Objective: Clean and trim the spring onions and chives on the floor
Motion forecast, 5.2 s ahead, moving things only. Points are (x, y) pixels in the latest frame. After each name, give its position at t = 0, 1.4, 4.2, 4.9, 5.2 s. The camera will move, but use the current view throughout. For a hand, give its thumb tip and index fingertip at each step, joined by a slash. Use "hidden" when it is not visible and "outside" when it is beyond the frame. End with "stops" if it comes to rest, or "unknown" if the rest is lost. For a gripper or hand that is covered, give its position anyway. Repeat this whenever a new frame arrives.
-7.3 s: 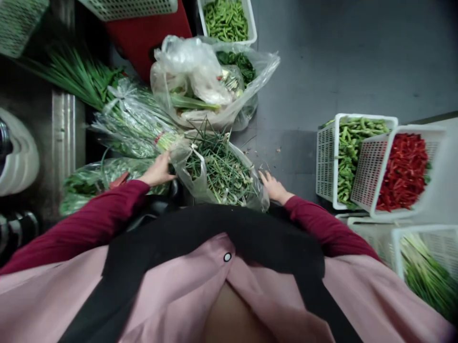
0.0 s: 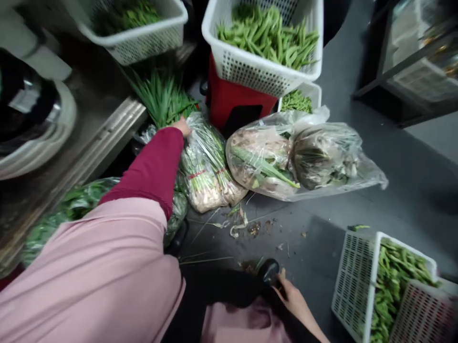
bagged bunch of long green chives: (172, 122) (108, 275) (304, 238) (273, 179) (271, 181)
left hand: (199, 127)/(189, 124) (169, 245)/(161, 261) (349, 336)/(328, 318) (246, 191)/(249, 186) (224, 198)/(243, 179)

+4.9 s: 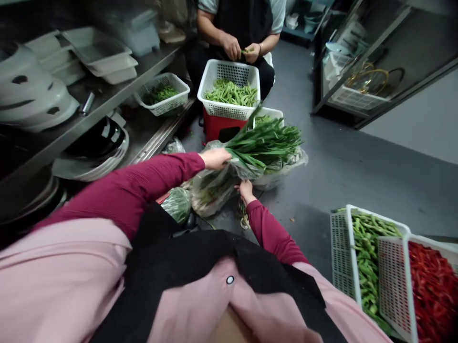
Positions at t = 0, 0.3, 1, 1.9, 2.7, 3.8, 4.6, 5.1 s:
left hand: (225, 163)/(227, 163) (214, 169)/(223, 158) (229, 166)/(232, 159) (224, 168)/(226, 165) (242, 171)/(240, 170) (234, 167)/(234, 167) stops
right hand: (241, 179)/(237, 177) (242, 185)/(242, 186) (243, 165)/(243, 157) (241, 176)/(238, 177) (239, 177)/(234, 179) (237, 169)/(236, 166) stops

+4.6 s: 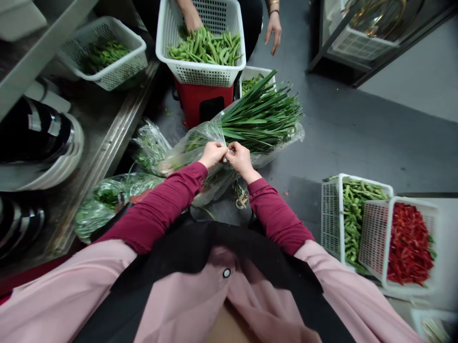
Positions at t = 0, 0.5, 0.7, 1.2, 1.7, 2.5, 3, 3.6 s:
bagged bunch of long green chives: (230, 135) (234, 134) (235, 138) (239, 138) (240, 134) (236, 134) (237, 136) (237, 138)
right hand: (228, 153)/(227, 151) (229, 151)/(226, 151) (225, 154)/(223, 154) (225, 156)/(222, 154) (229, 150)/(227, 146) (226, 153)/(223, 152) (233, 150)/(230, 153) (240, 144)/(238, 146)

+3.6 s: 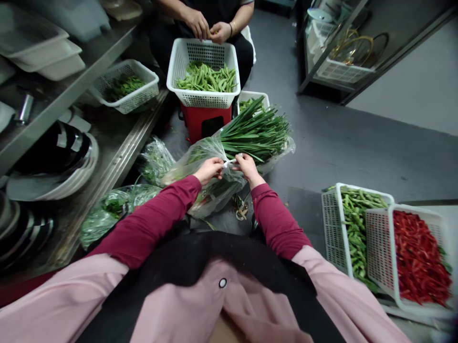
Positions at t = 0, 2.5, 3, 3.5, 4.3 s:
bagged bunch of long green chives: (233, 150) (230, 160) stops
dark scissors: hidden (142, 270) hidden (195, 239) (199, 216)
left hand: (224, 168)/(223, 166) (159, 278)/(153, 279) unknown
right hand: (236, 155)/(235, 157) (184, 275)/(184, 262) unknown

